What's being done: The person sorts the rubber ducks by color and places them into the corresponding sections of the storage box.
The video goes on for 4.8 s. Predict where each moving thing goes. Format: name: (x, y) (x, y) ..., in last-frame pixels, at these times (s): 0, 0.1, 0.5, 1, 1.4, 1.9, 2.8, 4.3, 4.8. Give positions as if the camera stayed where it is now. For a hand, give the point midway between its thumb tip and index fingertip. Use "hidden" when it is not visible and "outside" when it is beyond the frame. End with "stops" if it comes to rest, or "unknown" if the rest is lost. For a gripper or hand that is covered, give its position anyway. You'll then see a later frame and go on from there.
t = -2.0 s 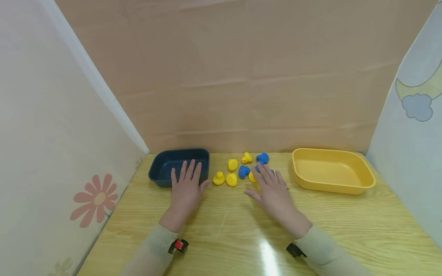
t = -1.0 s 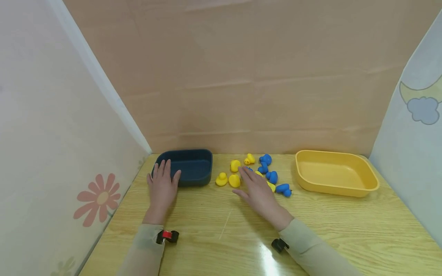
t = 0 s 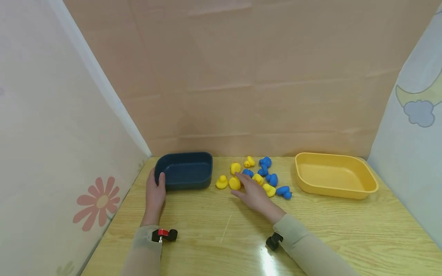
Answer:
yellow rubber duck: (235, 183) (235, 183) (235, 184) (236, 186) (239, 187) (235, 179) (218, 172) (194, 177) (194, 177)
right hand: (236, 183) (236, 183) (237, 185) (239, 187) (241, 189) (237, 180) (220, 172) (224, 175) (227, 179)

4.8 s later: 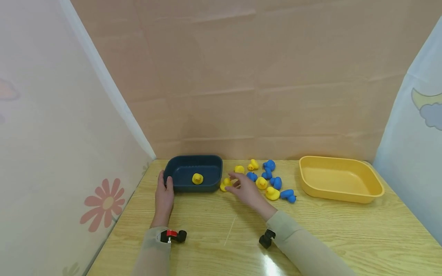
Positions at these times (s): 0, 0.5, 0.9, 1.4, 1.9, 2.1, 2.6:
yellow rubber duck: (225, 185) (225, 185) (226, 184) (226, 188) (226, 173) (221, 170) (213, 168)
right hand: (230, 182) (228, 184) (228, 185) (231, 188) (231, 173) (227, 171) (219, 169)

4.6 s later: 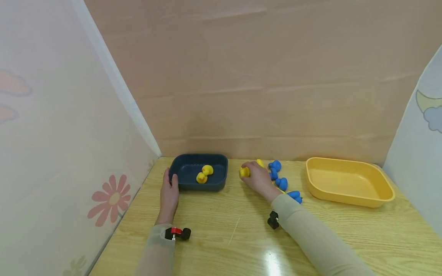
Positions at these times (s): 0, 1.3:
yellow rubber duck: (244, 172) (229, 163)
right hand: (246, 174) (232, 168)

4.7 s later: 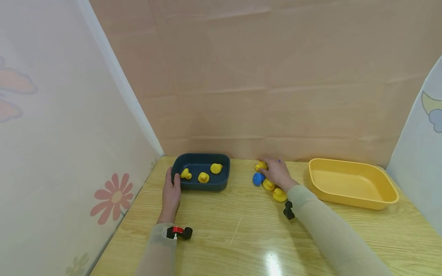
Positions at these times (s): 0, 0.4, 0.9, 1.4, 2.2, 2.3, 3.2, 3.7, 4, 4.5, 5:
yellow rubber duck: (260, 166) (261, 167) (260, 163) (247, 160) (226, 164) (225, 166) (219, 172) (219, 173) (218, 180) stops
right hand: (263, 165) (264, 166) (264, 163) (251, 162) (230, 167) (227, 169) (222, 174) (222, 173) (222, 173) (242, 169) (263, 174)

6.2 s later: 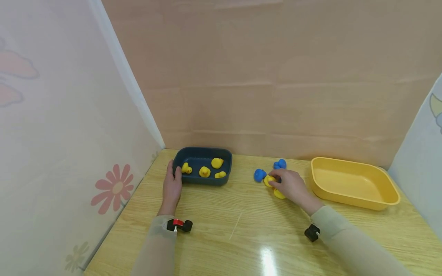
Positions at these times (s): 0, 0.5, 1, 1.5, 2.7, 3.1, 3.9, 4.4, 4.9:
yellow rubber duck: (269, 181) (264, 171) (243, 164) (229, 165) (222, 168) (210, 176) stops
right hand: (273, 181) (268, 173) (247, 166) (234, 167) (226, 170) (227, 169) (242, 168) (272, 176) (282, 186)

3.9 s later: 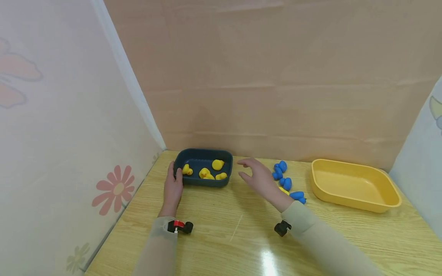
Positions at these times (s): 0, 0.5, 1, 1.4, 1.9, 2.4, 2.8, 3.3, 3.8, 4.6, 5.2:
yellow rubber duck: (284, 191) (284, 191) (284, 191) (282, 194) (281, 193) (280, 193) (268, 187) (246, 175) (233, 171) (225, 168) (221, 168)
right hand: (242, 169) (272, 177) (282, 187) (284, 190) (283, 194) (281, 193) (269, 187) (248, 174) (235, 169) (226, 167) (223, 168)

